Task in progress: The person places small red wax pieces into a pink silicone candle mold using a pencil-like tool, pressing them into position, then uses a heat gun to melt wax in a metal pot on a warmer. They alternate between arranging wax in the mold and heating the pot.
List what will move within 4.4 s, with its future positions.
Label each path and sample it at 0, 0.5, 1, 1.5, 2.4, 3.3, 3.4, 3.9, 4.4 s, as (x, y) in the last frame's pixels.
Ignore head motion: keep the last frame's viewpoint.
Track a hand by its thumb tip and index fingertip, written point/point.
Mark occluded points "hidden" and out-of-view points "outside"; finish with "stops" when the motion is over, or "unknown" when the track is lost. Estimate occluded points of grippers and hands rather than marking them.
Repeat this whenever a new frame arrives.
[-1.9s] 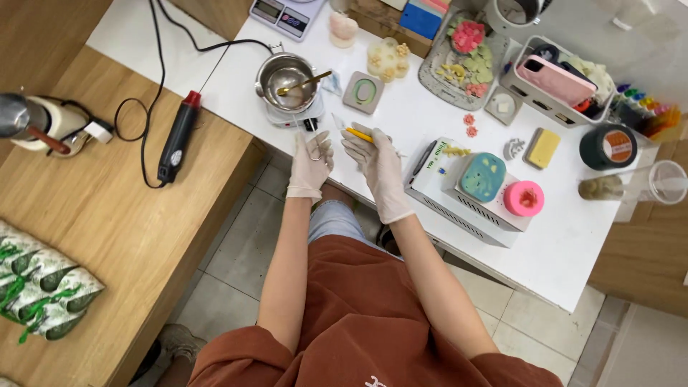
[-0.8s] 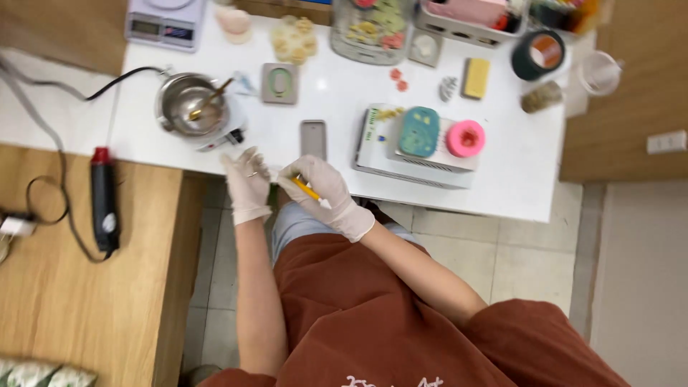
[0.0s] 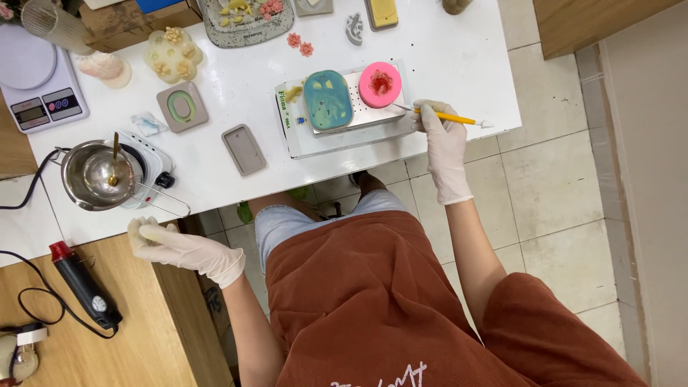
yellow sculpting tool with white tips: (447, 116) (434, 106) (435, 102) (437, 97) (444, 95) (465, 138) (467, 151) (482, 179) (481, 184)
left hand: (145, 232)/(133, 223) (154, 230)/(148, 215) (158, 230)/(154, 215) (159, 228)/(154, 212) (164, 222)/(161, 206) (221, 196)/(224, 182) (250, 182)/(261, 170) (378, 176)/(388, 175) (386, 185)/(385, 192)
right hand: (425, 109)/(419, 105) (408, 101)/(405, 97) (409, 97)/(406, 93) (411, 92)/(406, 88) (431, 83)/(418, 87) (426, 138)/(431, 131) (424, 154)/(429, 149) (426, 191)/(430, 182) (426, 196)/(426, 188)

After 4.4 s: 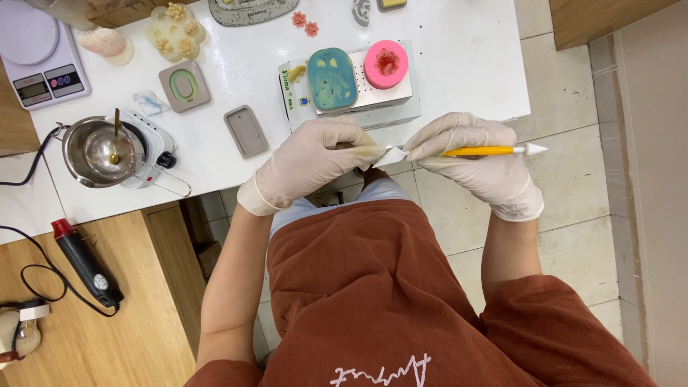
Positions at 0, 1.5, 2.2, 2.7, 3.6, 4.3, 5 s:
yellow sculpting tool with white tips: (473, 152) (448, 50) (456, 43) (454, 31) (455, 21) outside (100, 92)
left hand: (376, 154)/(376, 162) (307, 172)/(316, 183) (304, 171)/(315, 183) (304, 170)/(314, 181) (302, 171)/(313, 181) (259, 194)/(275, 200) (205, 245)/(225, 244)
right hand: (417, 166)/(418, 157) (425, 50)/(425, 50) (434, 40)/(432, 42) (429, 29)/(428, 30) (431, 19)/(427, 23) outside (90, 109)/(111, 105)

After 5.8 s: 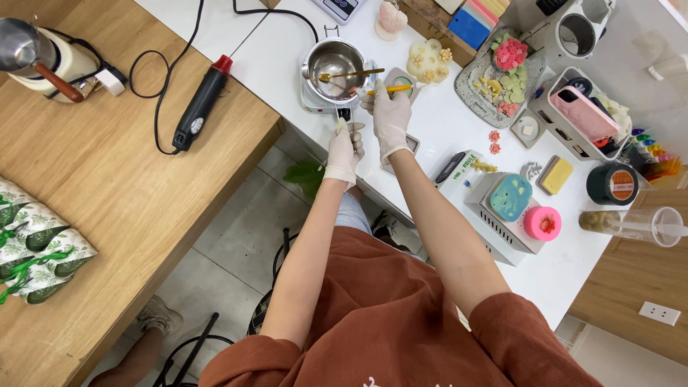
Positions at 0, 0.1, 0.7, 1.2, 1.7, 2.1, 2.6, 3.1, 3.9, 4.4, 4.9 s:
yellow sculpting tool with white tips: (389, 89) (393, 92) (392, 95) (382, 118) (469, 134) (499, 171) (513, 189) (498, 192) (646, 321) (605, 283) (593, 241)
left hand: (342, 120)/(361, 127) (342, 119)/(361, 127) (342, 123)/(358, 133) (338, 132)/(352, 134) (566, 199)/(532, 93) (560, 324)/(555, 189) (367, 112)/(386, 68) (286, 144)/(316, 117) (409, 325)/(458, 362) unknown
right hand: (380, 81)/(377, 89) (385, 82)/(382, 90) (379, 89)/(380, 86) (367, 115)/(368, 111) (446, 114)/(447, 109) (489, 146)/(490, 141) (529, 109)/(526, 104) (527, 141)/(521, 139) (650, 301)/(635, 296) (601, 265)/(595, 260) (586, 231)/(571, 229)

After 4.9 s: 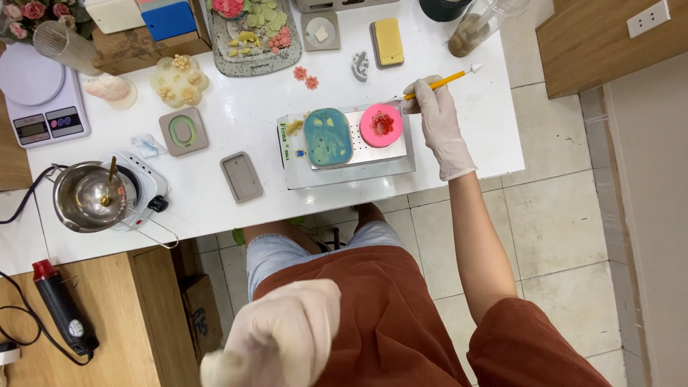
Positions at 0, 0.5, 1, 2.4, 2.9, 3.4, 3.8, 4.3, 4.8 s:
yellow sculpting tool with white tips: (439, 83) (435, 82) (435, 85) (436, 129) stops
left hand: (238, 327)/(291, 363) (255, 285)/(293, 317) (259, 284)/(295, 312) (242, 287)/(282, 315) stops
right hand: (424, 81)/(416, 89) (419, 82)/(413, 89) (419, 87)/(411, 96) (414, 125)/(412, 122) (411, 124)/(411, 122) stops

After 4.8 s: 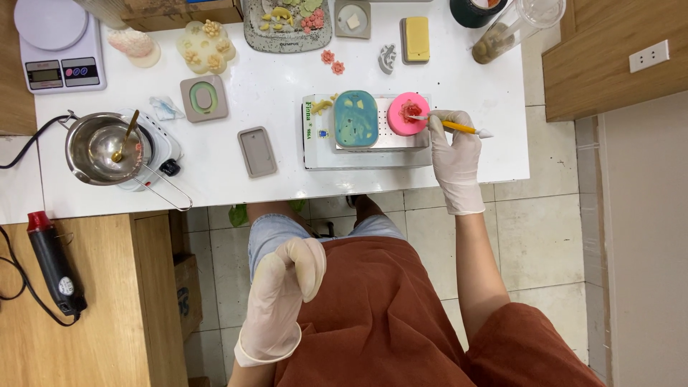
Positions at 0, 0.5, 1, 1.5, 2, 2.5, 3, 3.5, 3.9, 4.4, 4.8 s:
yellow sculpting tool with white tips: (455, 126) (455, 122) (453, 125) (452, 114) (448, 112) (450, 111) (448, 115) (443, 118) (470, 114) (440, 122) (360, 147)
left hand: (271, 255)/(302, 288) (270, 254)/(300, 288) (270, 254)/(301, 286) (266, 254)/(296, 287) (267, 252)/(298, 285) (269, 251)/(299, 284) (270, 251)/(301, 282) (268, 252)/(299, 283) (270, 248)/(298, 281) (255, 227)/(273, 257) (173, 215)/(166, 222)
right hand: (431, 119)/(434, 117) (431, 116)/(436, 114) (431, 118)/(437, 117) (430, 107)/(435, 105) (428, 105)/(432, 102) (429, 105)/(434, 102) (426, 109)/(430, 107) (422, 113)/(426, 111) (443, 106)/(443, 106) (450, 112)/(443, 120) (343, 137)/(343, 141)

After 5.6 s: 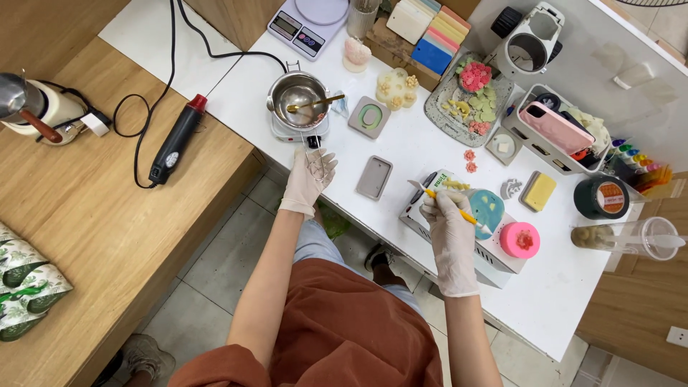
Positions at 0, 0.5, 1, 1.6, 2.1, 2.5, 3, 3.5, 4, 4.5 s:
yellow sculpting tool with white tips: (451, 209) (397, 178) (332, 145) (332, 133) (328, 127) (327, 127) (318, 123) stops
black heat gun with red nozzle: (177, 140) (177, 140) (182, 130) (181, 91) (225, 110) (230, 113) (230, 104) stops
left hand: (298, 147)/(321, 152) (211, 162)/(181, 158) (180, 164)/(159, 152) (175, 120)/(198, 103) (206, 122)/(239, 121) (210, 130)/(242, 124) (211, 122)/(245, 118) stops
right hand: (444, 195)/(444, 195) (412, 174)/(397, 172) (343, 138)/(335, 140) (336, 128)/(327, 129) (327, 120)/(323, 121) (326, 119)/(324, 125) (314, 116)/(312, 121) stops

